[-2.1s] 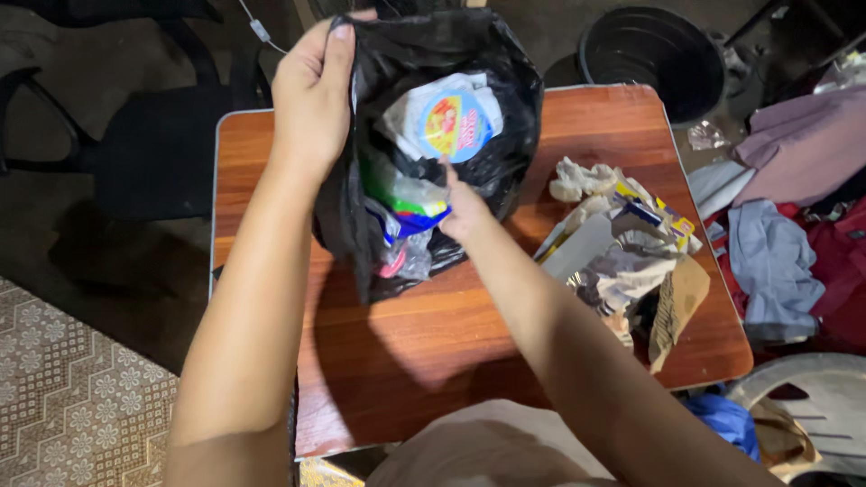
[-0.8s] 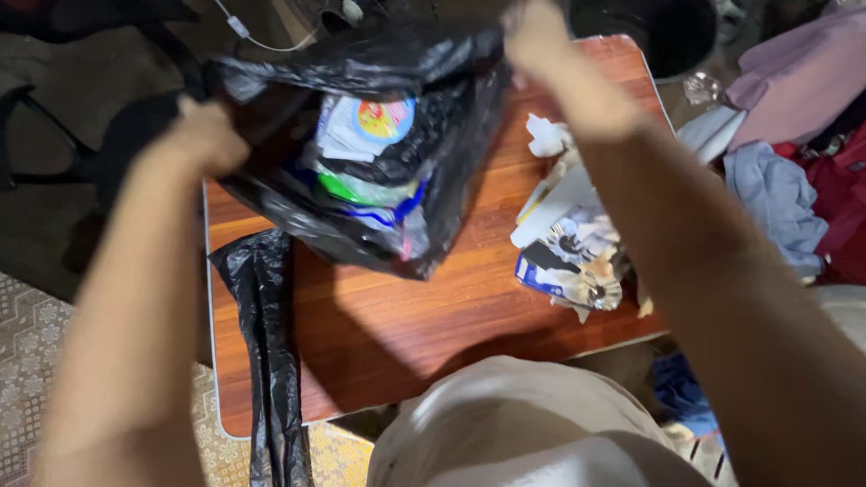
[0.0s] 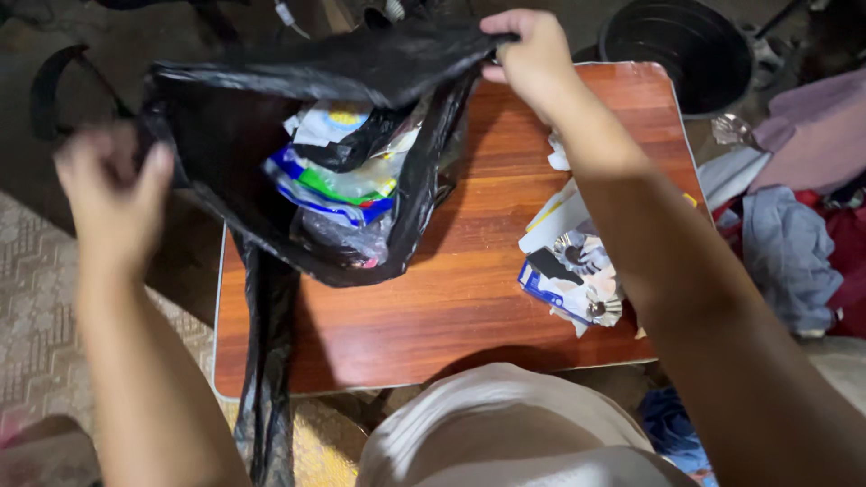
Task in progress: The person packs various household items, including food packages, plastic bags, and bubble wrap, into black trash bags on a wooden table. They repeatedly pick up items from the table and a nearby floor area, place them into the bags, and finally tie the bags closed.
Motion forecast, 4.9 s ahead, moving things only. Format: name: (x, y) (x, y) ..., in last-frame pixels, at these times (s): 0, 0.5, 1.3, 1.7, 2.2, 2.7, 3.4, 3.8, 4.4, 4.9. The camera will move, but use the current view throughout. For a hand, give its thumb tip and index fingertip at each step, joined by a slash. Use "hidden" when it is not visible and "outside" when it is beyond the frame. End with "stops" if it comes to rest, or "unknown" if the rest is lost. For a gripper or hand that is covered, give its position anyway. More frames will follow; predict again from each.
black trash bag with plastic wrappers: (325, 146) (393, 105) stops
black trash bag: (267, 358) (257, 372) (367, 284) (605, 225) (596, 217) (562, 141) (589, 143) (598, 154) (520, 156) (566, 177)
left hand: (163, 168)/(120, 161) outside (394, 318)/(329, 276) (616, 223)/(589, 197) (551, 169)/(552, 152) (495, 126)/(508, 112) (561, 63)/(532, 55) (553, 149)/(539, 142) (362, 175)/(357, 171) (534, 167)/(478, 64)
right hand: (503, 53)/(482, 25) (339, 168)/(319, 120) (407, 284)/(406, 274) (653, 217)/(636, 218) (696, 182)/(699, 168) (642, 138)/(631, 127) (582, 132)/(586, 116) (612, 128)/(590, 123) (678, 88)/(649, 92) (645, 64)/(614, 58)

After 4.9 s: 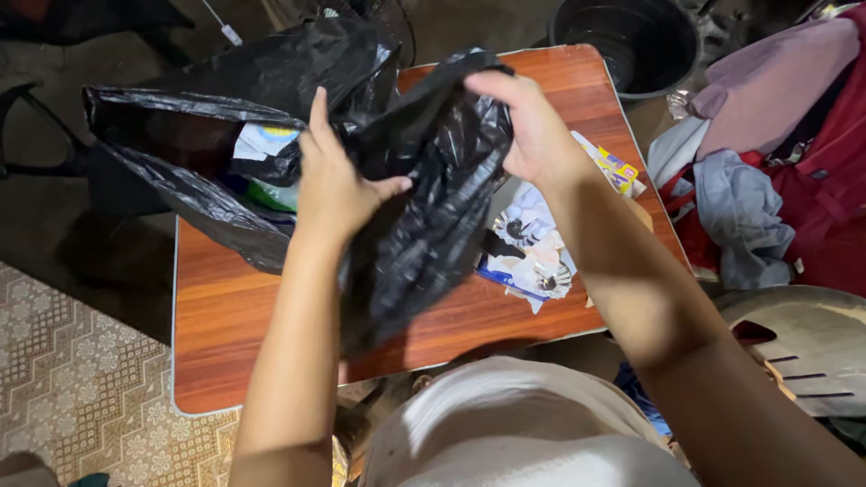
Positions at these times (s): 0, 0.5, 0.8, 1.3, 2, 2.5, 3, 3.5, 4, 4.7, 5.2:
black trash bag: (426, 196) (415, 215) (424, 172) (419, 153) (381, 167) (365, 189) (359, 179) (394, 153) (393, 177) (403, 151) (395, 142)
left hand: (405, 187)/(320, 97) (310, 157)/(338, 145) (380, 166)/(378, 149) (247, 208)/(235, 199) (322, 145)/(331, 109) (282, 216)/(283, 204) (201, 144)/(208, 127) (302, 211)/(270, 117) (401, 168)/(383, 155) (378, 122)/(396, 77) (550, 180)/(553, 145)
right hand: (476, 79)/(451, 76) (469, 152)/(467, 151) (480, 103)/(468, 104) (592, 69)/(591, 63) (437, 76)/(445, 62) (526, 78)/(517, 66) (480, 117)/(462, 98) (536, 133)/(551, 109) (465, 150)/(479, 119) (410, 270)/(404, 234) (643, 219)/(638, 248)

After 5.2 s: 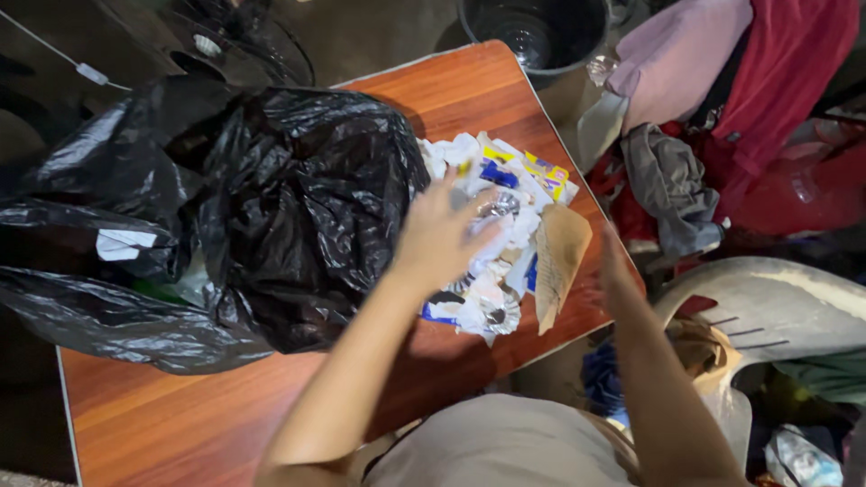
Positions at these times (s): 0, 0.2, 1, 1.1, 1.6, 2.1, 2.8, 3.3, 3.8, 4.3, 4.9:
brown cardboard with blue Quezo carton: (558, 260) (554, 252) (556, 250) (568, 257) (452, 187) (351, 215) (349, 235) (349, 235) hidden hidden hidden
flattened white carton with foil cups: (494, 214) (494, 214) (494, 214) (494, 214) (494, 214) (494, 214) (473, 229) (480, 222) (341, 200) (330, 218) (346, 231)
left hand: (498, 232)/(495, 193) (523, 267)/(498, 206) (518, 273)/(491, 201) (522, 268)/(493, 193) (365, 201)/(369, 187) (339, 226)/(292, 200) (458, 247)/(414, 225) (384, 223)/(385, 223) (258, 218)/(268, 208) (367, 228)/(343, 204) (516, 258)/(492, 194)
right hand: (594, 229)/(594, 253) (551, 236)/(582, 247) (554, 252)/(555, 259) (569, 255)/(570, 257) (457, 194)/(452, 177) (510, 186)/(501, 184) (463, 225)/(499, 210) (499, 209)/(500, 197) (355, 186)/(357, 181) (369, 212)/(383, 172) (584, 215)/(590, 236)

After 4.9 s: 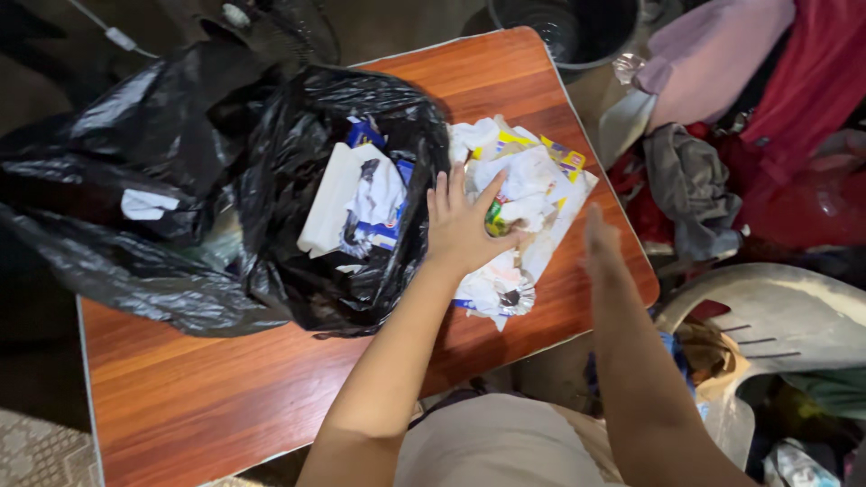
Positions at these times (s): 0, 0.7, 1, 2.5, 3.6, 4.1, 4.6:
black trash bag: (345, 200) (345, 200) (345, 200) (345, 200) (389, 219) (392, 216) (378, 185)
pile of paper scraps and yellow packaging: (521, 210) (521, 204) (528, 202) (376, 127) (357, 178) (382, 191) (386, 168)
left hand: (524, 238)/(504, 171) (530, 272)/(509, 201) (530, 269)/(512, 205) (421, 198)/(398, 142) (399, 257)/(381, 207) (298, 168)/(271, 136) (192, 73)/(180, 88)
right hand: (594, 202)/(598, 225) (560, 206)/(545, 228) (560, 198)/(535, 198) (409, 140)/(391, 134) (480, 125)/(481, 113) (492, 109)/(500, 116) (535, 107)/(542, 50)

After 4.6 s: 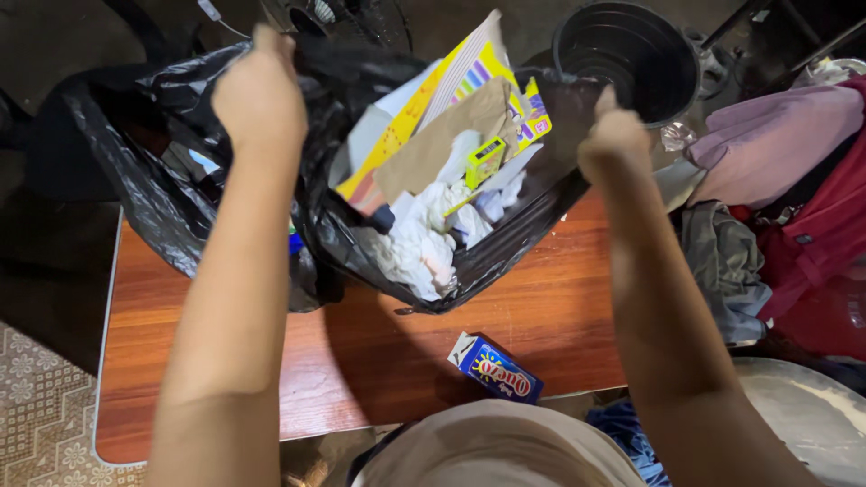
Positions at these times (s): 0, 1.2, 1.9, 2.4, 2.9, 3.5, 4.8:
black trash bag: (440, 183) (433, 146) (428, 145) (420, 150) (387, 154) (413, 183) (369, 317)
pile of paper scraps and yellow packaging: (440, 169) (434, 122) (430, 142) (419, 157) stops
small blue Quezo cheese box: (497, 368) (497, 368) (497, 368) (497, 368) (497, 368) (459, 369) (390, 372)
crumpled white tissue: (544, 165) (544, 165) (544, 165) (549, 139) (556, 110) (402, 191) hidden
left hand: (285, 39)/(269, 51) (220, 46)/(219, 30) (242, 92)/(278, 49) (218, 124)/(211, 87) (276, 161)/(229, 50) (247, 194)/(216, 62) (7, 461)/outside
right hand: (598, 142)/(617, 88) (639, 86)/outside (602, 116)/(608, 107) (544, 178)/(532, 180) (498, 128)/(523, 103) (454, 394)/(459, 329) (152, 390)/(115, 289)

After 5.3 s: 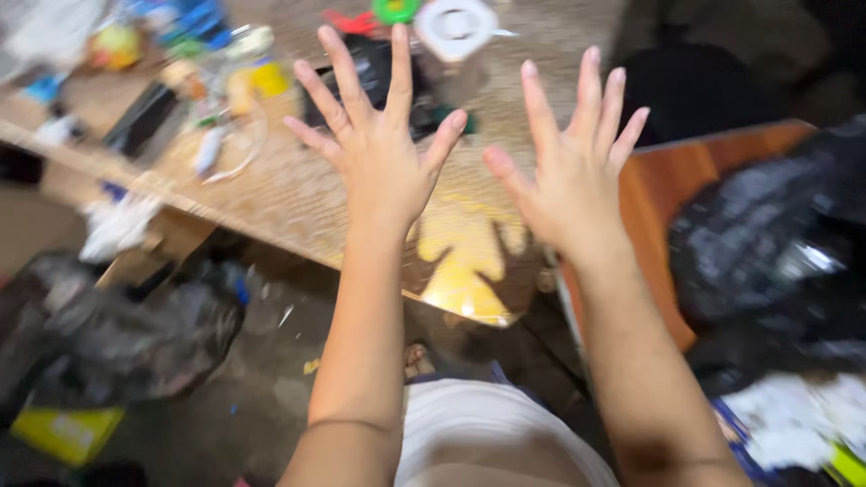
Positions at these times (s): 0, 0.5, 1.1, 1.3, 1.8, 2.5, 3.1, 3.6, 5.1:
bundle of clear plastic and blue wrappers: (119, 221) (119, 221) (119, 221) (119, 221) (119, 221) (119, 221) outside outside (566, 295)
left hand: (468, 124)/(403, 41) (177, 208)/(33, 166) outside outside (31, 319)/outside (116, 330)/(54, 261) (103, 347)/(80, 292) (65, 342)/(74, 325) (532, 324)/(546, 316)
right hand: (485, 159)/(527, 75) (195, 225)/(181, 140) (14, 328)/outside outside (49, 330)/(8, 289) (134, 268)/(104, 217) (142, 334)/(77, 272) (111, 322)/(82, 312) (565, 388)/(574, 354)

